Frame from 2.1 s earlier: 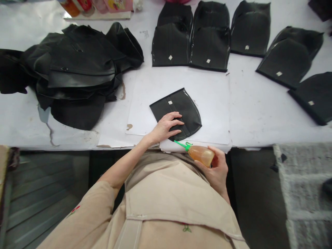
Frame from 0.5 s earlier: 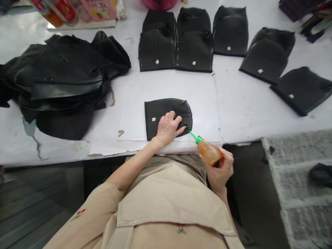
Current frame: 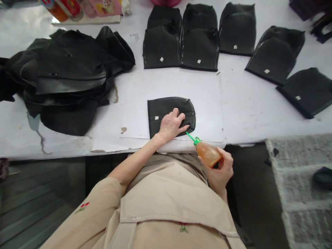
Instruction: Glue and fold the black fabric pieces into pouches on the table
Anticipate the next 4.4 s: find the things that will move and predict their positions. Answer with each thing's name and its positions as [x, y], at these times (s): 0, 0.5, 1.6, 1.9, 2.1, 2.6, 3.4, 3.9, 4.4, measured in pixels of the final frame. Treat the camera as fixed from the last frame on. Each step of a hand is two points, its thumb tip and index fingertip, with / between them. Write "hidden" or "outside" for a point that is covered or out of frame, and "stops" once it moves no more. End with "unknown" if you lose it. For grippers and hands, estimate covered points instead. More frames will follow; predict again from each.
black fabric pouch with white sticker: [171, 117] [172, 117] [172, 117] [172, 117] [172, 117] [173, 122] [188, 117] [235, 69] [280, 10]
amber glue bottle with green nozzle: [208, 154] [199, 155] [175, 150] [173, 149] [184, 147] [253, 146] [256, 140] [274, 133] [272, 133]
left hand: [186, 126]/[182, 120] [186, 125]/[182, 119] [151, 121]/[149, 124] [151, 121]/[149, 124] [150, 121]/[148, 125] [157, 119]/[153, 115] [176, 116]/[177, 106] [223, 76]/[226, 57] [268, 19]/[269, 8]
right hand: [199, 157]/[217, 149] [189, 159]/[206, 149] [170, 157]/[180, 143] [169, 155]/[178, 141] [181, 151]/[186, 138] [273, 149]/[256, 138] [267, 141]/[256, 133] [287, 136]/[273, 130] [282, 134]/[273, 128]

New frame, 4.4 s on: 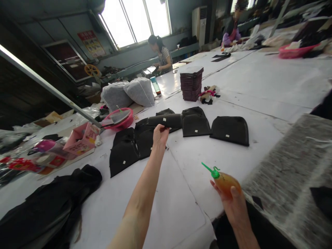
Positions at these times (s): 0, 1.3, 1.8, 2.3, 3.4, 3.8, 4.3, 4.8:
black fabric pouch with white sticker: [166, 122] [168, 126] [192, 123] [237, 134] [234, 137] [235, 139] [233, 138] [233, 138]
amber glue bottle with green nozzle: [228, 185] [227, 184] [252, 206] [296, 237] [290, 234] [292, 234] [273, 164] [232, 129]
left hand: [164, 126]/[160, 125] [169, 130]/[164, 129] [191, 128]/[187, 125] [231, 142]/[226, 137] [234, 147]/[230, 140] [237, 153]/[235, 152] [201, 138]/[205, 137] [197, 134]/[198, 135]
right hand: [231, 184]/[226, 177] [231, 184]/[225, 176] [264, 207]/[250, 193] [321, 245]/[286, 219] [309, 237]/[284, 218] [309, 238]/[284, 218] [294, 161]/[271, 155] [239, 124]/[236, 127]

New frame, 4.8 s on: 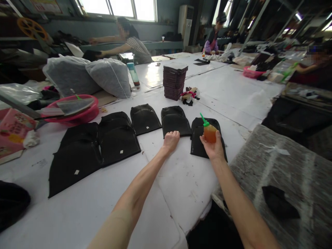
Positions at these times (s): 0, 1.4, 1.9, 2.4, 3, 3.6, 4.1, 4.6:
amber glue bottle with green nozzle: [210, 133] [215, 132] [203, 151] [188, 173] [169, 203] [167, 209] [170, 207] [170, 205]
left hand: [177, 136]/[177, 137] [173, 177]/[176, 174] outside/[49, 246] outside outside unknown

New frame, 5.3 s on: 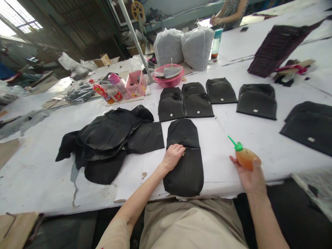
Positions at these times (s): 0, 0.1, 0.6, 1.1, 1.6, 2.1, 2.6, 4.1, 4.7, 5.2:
amber glue bottle with green nozzle: [246, 159] [248, 159] [253, 160] [253, 159] [223, 157] [222, 159] [220, 160] [225, 157] [226, 134] [217, 135]
black fabric pouch with white sticker: [184, 168] [184, 168] [194, 168] [197, 169] [195, 172] [195, 172] [195, 172] [189, 179] [192, 166] [192, 164]
flat black fabric piece: [146, 138] [146, 138] [146, 138] [146, 138] [152, 149] [149, 148] stops
left hand: [183, 153]/[185, 150] [184, 150]/[185, 148] [183, 146]/[183, 148] [188, 145]/[189, 142] [168, 147]/[172, 146] [159, 148]/[165, 148] [167, 159]/[168, 157] [167, 155]/[170, 156] [173, 153]/[176, 155] [173, 154]/[174, 155]
right hand: [255, 158]/[247, 154] [255, 158]/[248, 154] [258, 159]/[248, 154] [258, 160]/[250, 155] [228, 156]/[221, 153] [227, 157]/[222, 154] [226, 158]/[222, 154] [236, 156]/[223, 152] [225, 137]/[228, 133] [215, 135]/[225, 134]

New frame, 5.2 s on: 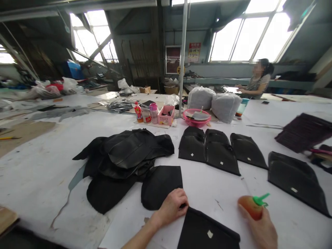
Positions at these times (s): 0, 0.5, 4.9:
black fabric pouch with white sticker: [207, 234] [201, 233] hidden
left hand: [185, 205]/[187, 208] [188, 206]/[189, 207] [203, 205]/[198, 203]

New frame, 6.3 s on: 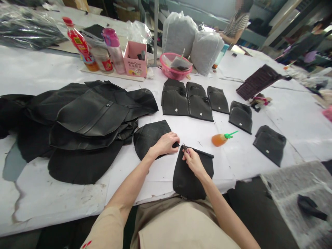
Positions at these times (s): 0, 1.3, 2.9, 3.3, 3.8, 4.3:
black fabric pouch with white sticker: [193, 174] [192, 173] hidden [193, 169] [192, 173] [192, 168]
small thread snips: [185, 149] [184, 142] [173, 60] hidden hidden hidden
left hand: [177, 146]/[178, 145] [178, 148]/[178, 145] [183, 150]/[183, 147] [180, 147]/[179, 145] [188, 148]/[186, 148] [200, 154]/[201, 151]
right hand: [182, 150]/[184, 154] [184, 140]/[184, 145] [172, 62]/[171, 61] [212, 156]/[212, 157] [216, 146]/[224, 142] unknown

